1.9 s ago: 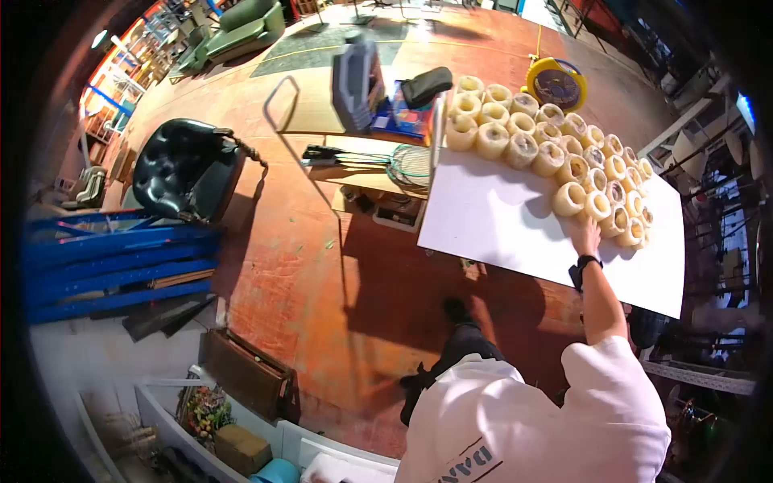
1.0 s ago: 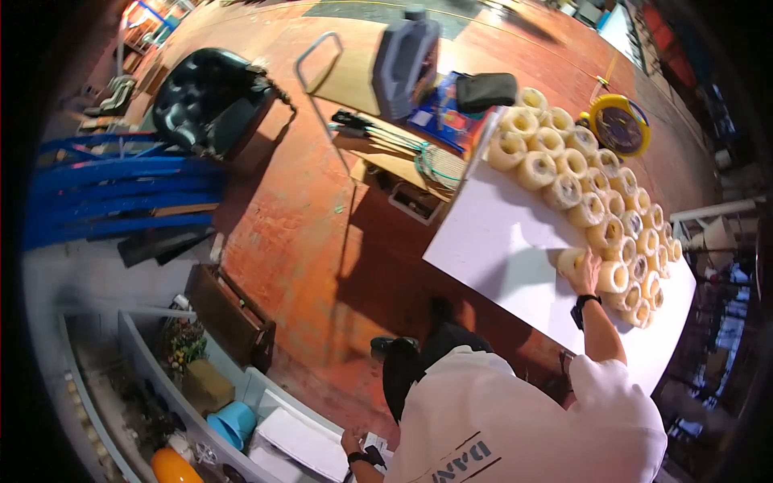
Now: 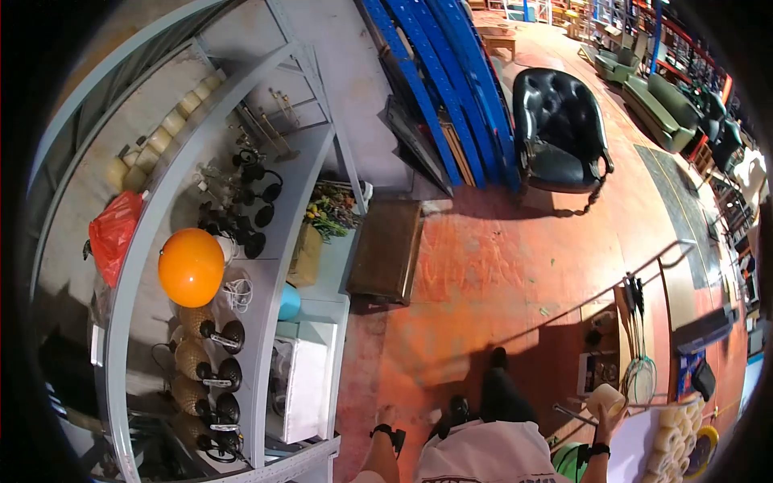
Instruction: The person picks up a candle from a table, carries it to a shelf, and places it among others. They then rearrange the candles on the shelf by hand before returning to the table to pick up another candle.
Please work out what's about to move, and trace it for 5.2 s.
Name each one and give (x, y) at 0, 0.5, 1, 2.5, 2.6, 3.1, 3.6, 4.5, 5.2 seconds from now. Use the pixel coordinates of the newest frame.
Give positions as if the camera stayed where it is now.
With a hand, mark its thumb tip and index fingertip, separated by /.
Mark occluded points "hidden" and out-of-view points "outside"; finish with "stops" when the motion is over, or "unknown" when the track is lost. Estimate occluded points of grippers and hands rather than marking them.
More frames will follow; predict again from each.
cream hollow pillar candle: (605, 401) (561, 269) (437, 111) (193, 93) (191, 99) (188, 105) (185, 109) (191, 90) hidden
left hand: (393, 404)/(397, 408) (362, 365)/(361, 363) (213, 273)/(207, 267) (170, 152)/(165, 155) (170, 153)/(165, 155) (170, 152)/(164, 156) (169, 152)/(165, 157) (170, 152)/(165, 156) (470, 330)/(469, 333)
right hand: (602, 405)/(628, 395) (559, 273)/(576, 254) (436, 113)/(445, 94) (192, 94)/(182, 88) (189, 99)/(179, 94) (190, 102)/(181, 99) (188, 107)/(180, 98) (221, 70)/(212, 66) (387, 178)/(384, 177)

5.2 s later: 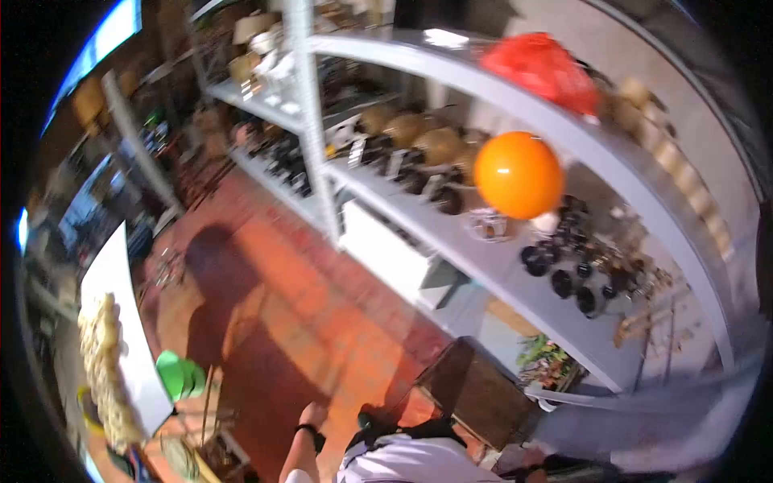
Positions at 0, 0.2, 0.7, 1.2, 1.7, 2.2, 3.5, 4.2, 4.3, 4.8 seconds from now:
cream hollow pillar candle: hidden hidden (107, 337) (107, 337) (107, 337) (107, 337) (119, 341) (167, 432) (184, 449) outside
left hand: (321, 415)/(321, 412) (258, 478)/(257, 479) (268, 442)/(272, 442) (266, 457)/(269, 457) (231, 440)/(235, 439) (216, 418)/(223, 419) (222, 349)/(226, 348) (287, 329)/(288, 330) (288, 331)/(290, 331) (364, 306)/(368, 303)
right hand: (527, 438)/(531, 435) (482, 431)/(485, 429) (367, 285)/(368, 285) (227, 295)/(230, 290) (194, 284)/(198, 282) (113, 318)/(108, 312) (114, 340)/(102, 340) (157, 423)/(148, 439) (175, 442)/(167, 460) outside

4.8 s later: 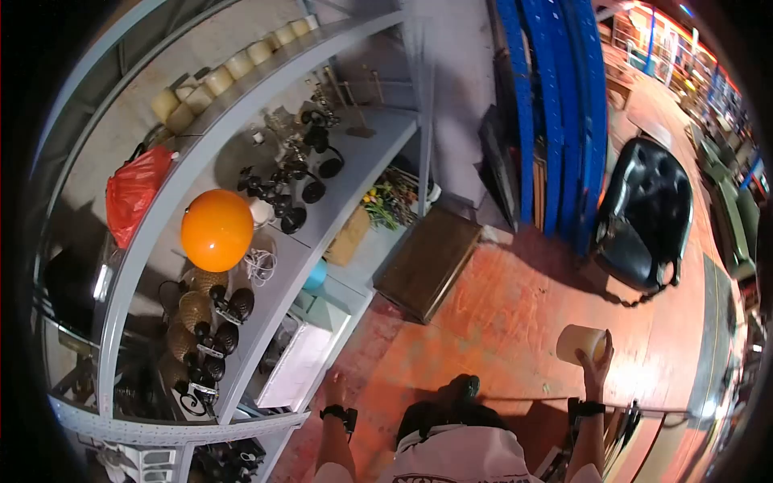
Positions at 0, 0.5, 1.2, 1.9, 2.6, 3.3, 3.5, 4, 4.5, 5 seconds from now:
cream hollow pillar candle: (581, 345) (523, 173) (401, 7) (293, 21) (274, 37) stops
left hand: (342, 375)/(340, 372) (214, 274)/(203, 265) (209, 118)/(195, 118) (230, 118)/(198, 123) (228, 120)/(199, 118) (232, 108)/(199, 120) stops
right hand: (580, 353)/(608, 332) (530, 184)/(534, 136) (408, 10)/outside (292, 20)/(287, 10) (269, 36)/(266, 26) (273, 36)/(273, 26) (280, 37)/(280, 25) (295, 27)/(287, 26) (339, 19)/(327, 17) (346, 21)/(343, 13)

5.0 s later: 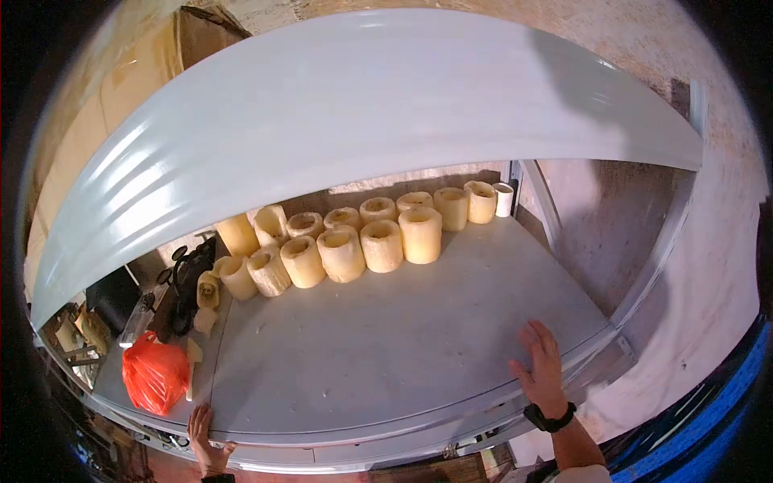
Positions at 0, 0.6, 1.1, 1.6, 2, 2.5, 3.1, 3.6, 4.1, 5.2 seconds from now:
left hand: (238, 442)/(208, 413) (241, 443)/(208, 412) (242, 443)/(211, 411) (241, 444)/(209, 411) (235, 449)/(206, 422) outside outside unknown
right hand: (510, 363)/(524, 333) (509, 358)/(530, 326) (511, 358)/(532, 326) (511, 358)/(531, 324) (528, 371)/(550, 347) (508, 463)/(512, 454) outside outside outside unknown

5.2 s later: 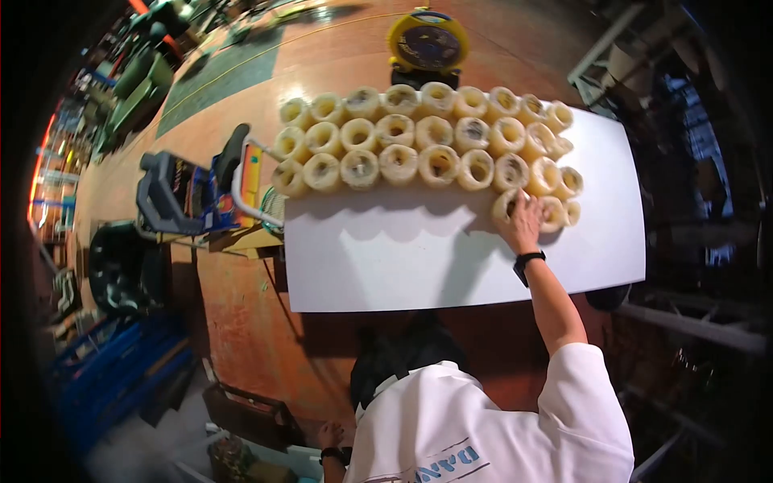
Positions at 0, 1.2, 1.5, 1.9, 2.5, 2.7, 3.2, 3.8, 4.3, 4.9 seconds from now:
cream hollow pillar candle with sooty center: (512, 211) (303, 351) (224, 371) (144, 416) outside outside hidden hidden outside outside
left hand: (329, 418)/(331, 416) (333, 453)/(335, 451) (324, 468)/(324, 466) outside outside outside outside outside stops
right hand: (497, 220)/(521, 190) (289, 382)/(281, 346) (218, 394)/(197, 369) (145, 430)/(128, 418) outside unknown

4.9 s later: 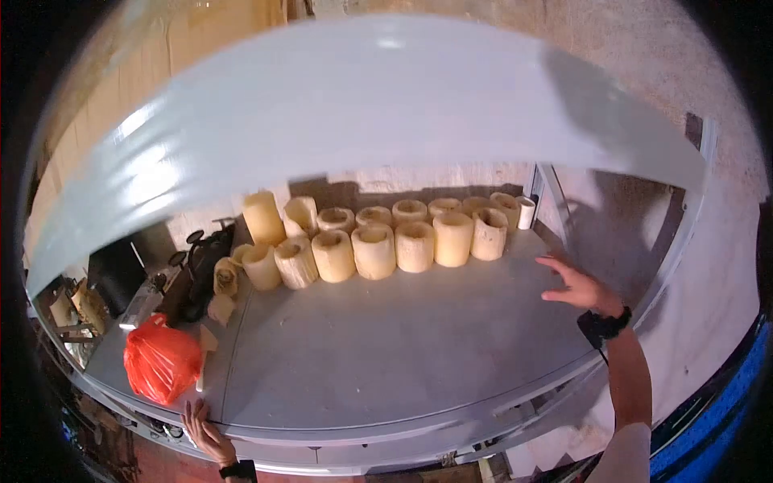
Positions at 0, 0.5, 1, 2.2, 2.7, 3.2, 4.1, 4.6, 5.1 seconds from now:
left hand: (203, 421)/(205, 407) (215, 455)/(204, 436) outside unknown
right hand: (547, 297)/(541, 260) (577, 411)/(589, 395) outside outside outside outside unknown

